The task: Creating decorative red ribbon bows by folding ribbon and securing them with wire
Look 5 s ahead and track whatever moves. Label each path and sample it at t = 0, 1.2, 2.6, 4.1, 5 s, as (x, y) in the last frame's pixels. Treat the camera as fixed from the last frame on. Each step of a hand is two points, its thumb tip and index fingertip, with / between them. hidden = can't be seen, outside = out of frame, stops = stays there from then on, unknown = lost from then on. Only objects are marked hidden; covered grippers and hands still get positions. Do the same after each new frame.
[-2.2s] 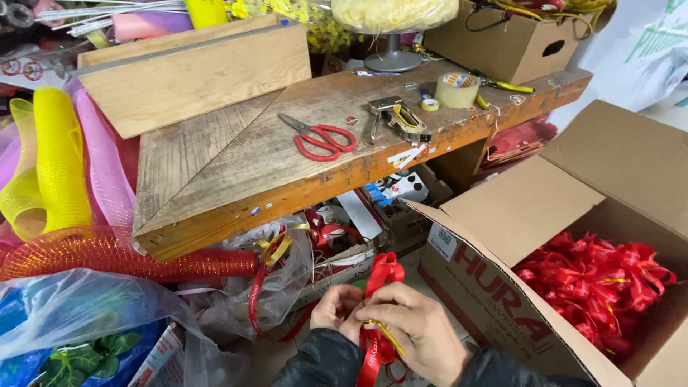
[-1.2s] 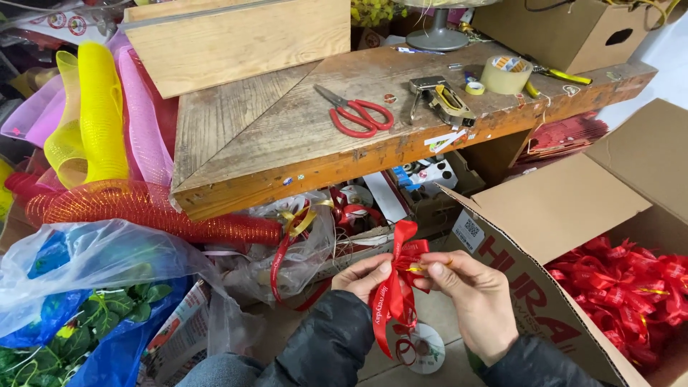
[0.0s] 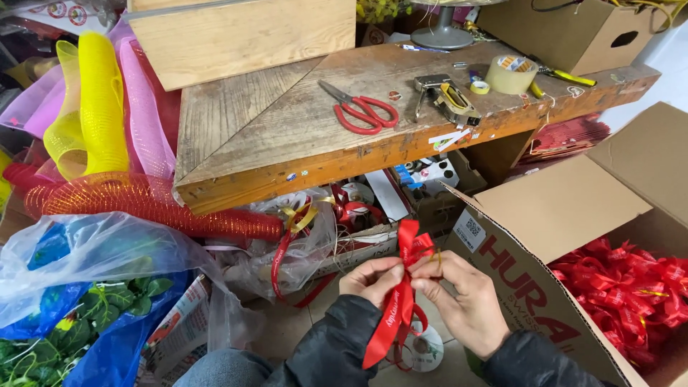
red ribbon bow: (404, 277) (422, 299) (414, 280) (421, 287) (393, 262)
gold twist tie: (433, 260) (434, 248) (423, 274) (429, 267) (391, 263)
left hand: (400, 270)/(400, 261) (424, 292)/(424, 290) (411, 280)/(410, 276) (417, 287)/(415, 283) (400, 273)/(397, 267)
right hand: (415, 284)/(414, 277) (430, 269)/(433, 278) (422, 276)/(423, 278) (428, 284)/(433, 284) (469, 242)/(469, 259)

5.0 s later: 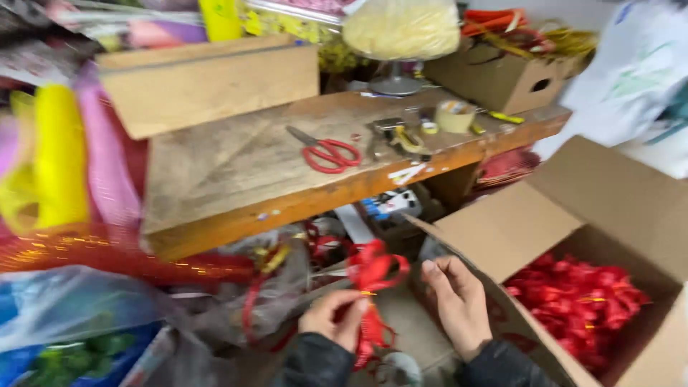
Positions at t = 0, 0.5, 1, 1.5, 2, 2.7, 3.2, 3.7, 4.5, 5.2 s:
red ribbon bow: (370, 292) (392, 310) (382, 309) (373, 301) (369, 299) (375, 292) (418, 316) (405, 310) (409, 325) (405, 315)
gold twist tie: (369, 293) (393, 314) (381, 307) (372, 300) (368, 298) (374, 297) (423, 318) (405, 305) hidden hidden
left hand: (377, 302)/(375, 297) (382, 315)/(384, 307) (380, 320)/(377, 315) (371, 313)/(365, 308) (373, 307)/(359, 291) (373, 307)/(370, 302) (402, 313)/(373, 289) (392, 311)/(392, 294) (413, 326)/(398, 306) (412, 330)/(401, 308)
right hand: (435, 268)/(437, 284) (390, 311)/(390, 302) (410, 303)/(411, 300) (579, 281)/(571, 282) (541, 301)/(536, 302) (434, 287)/(434, 266) (426, 293)/(417, 289) (419, 310)/(410, 299) (417, 298)/(415, 305) (420, 307)/(412, 285)

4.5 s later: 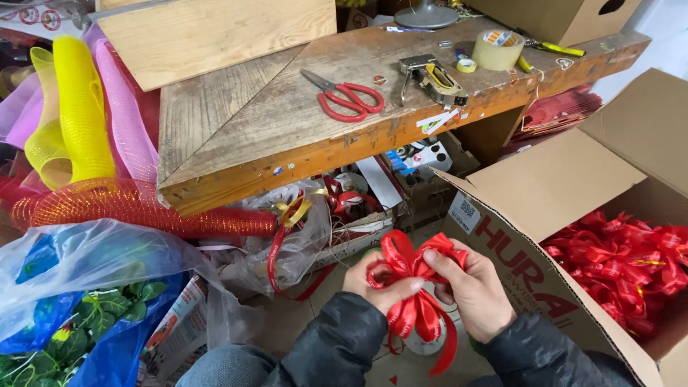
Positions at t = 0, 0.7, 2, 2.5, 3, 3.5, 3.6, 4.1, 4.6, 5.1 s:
red ribbon bow: (417, 282) (413, 272) (464, 251) (324, 264) (296, 204) (304, 209) (300, 196) (353, 198) (354, 204) (340, 198)
red-handled scissors: (342, 97) (342, 97) (342, 97) (342, 97) (330, 92) (394, 175) (414, 218) (405, 285) (397, 288) (401, 289)
left hand: (422, 282)/(407, 262) (420, 286)/(410, 263) (378, 302)/(381, 282) (337, 220)/(346, 193) (312, 232)/(312, 198) (312, 229)/(306, 184) (324, 232)/(316, 180) (359, 243)/(349, 184) (366, 248)/(357, 184) (362, 242)/(352, 180)
right hand: (427, 254)/(425, 261) (430, 264)/(423, 240) (482, 250)/(482, 239) (440, 209)/(432, 202) (344, 110)/(353, 99) (409, 212)/(407, 165) (417, 264)/(410, 214) (431, 314)/(409, 283) (421, 309)/(381, 306) (422, 308)/(394, 281)

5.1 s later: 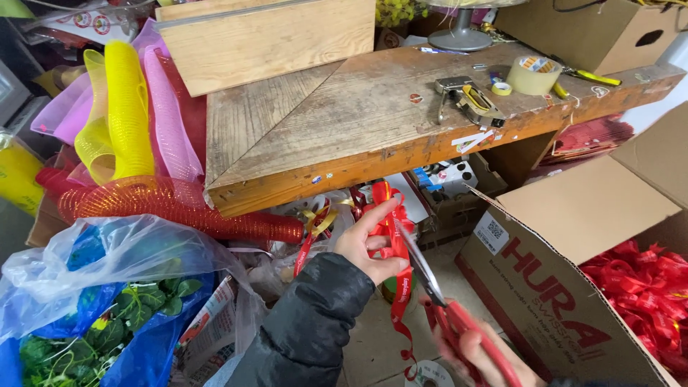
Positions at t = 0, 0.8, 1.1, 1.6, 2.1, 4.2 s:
red ribbon bow: (385, 215) (389, 214) (382, 224) (387, 221) (350, 228) hidden
red-handled scissors: (444, 310) (442, 301) (441, 303) (438, 304) (442, 234) (370, 121)
left hand: (405, 260)/(396, 198) (408, 247)/(386, 197) (409, 254)/(389, 202) (407, 252)/(386, 202) (311, 207)/(337, 211) (286, 383)/(272, 365)
right hand: (467, 331)/(433, 302) (472, 305)/(411, 342) (468, 304)/(403, 294) (458, 305)/(401, 304) (436, 241)/(456, 218) unknown

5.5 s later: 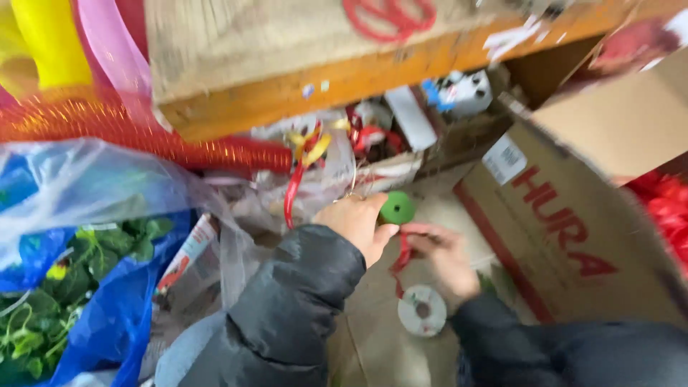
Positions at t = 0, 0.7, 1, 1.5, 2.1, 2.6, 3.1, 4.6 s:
length of red printed ribbon: (403, 256) (557, 241) (541, 235) (577, 241) (565, 253) (553, 256) (542, 257) (505, 232)
left hand: (392, 231)/(383, 202) (500, 234)/(507, 221) (493, 238)/(501, 224) (479, 254)/(477, 253) (490, 246)/(484, 247) (482, 249)/(477, 230) (479, 251)/(469, 241) (466, 228)/(462, 223)
right hand: (406, 244)/(404, 231) (500, 221)/(501, 191) (500, 213)/(492, 204) (573, 184)/(558, 180) (519, 210)/(503, 222) (522, 213)/(502, 226) (510, 217)/(506, 228) (634, 220)/(628, 223)

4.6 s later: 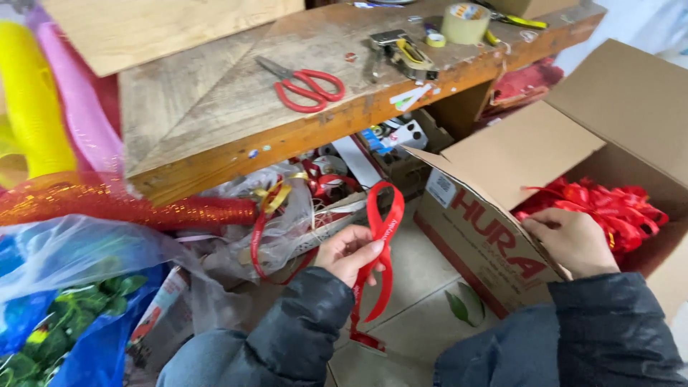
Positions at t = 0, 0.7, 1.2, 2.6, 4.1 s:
length of red printed ribbon: (381, 239) (386, 238) (403, 245) (392, 245) (391, 250)
left hand: (381, 245)/(381, 242) (386, 247)/(385, 242) (399, 258)/(399, 262) (389, 250)/(390, 248) (388, 252)/(390, 246)
right hand: (523, 221)/(524, 225) (427, 250)/(420, 248) (408, 244)/(406, 243) (413, 257)/(408, 252) (417, 257)/(410, 253)

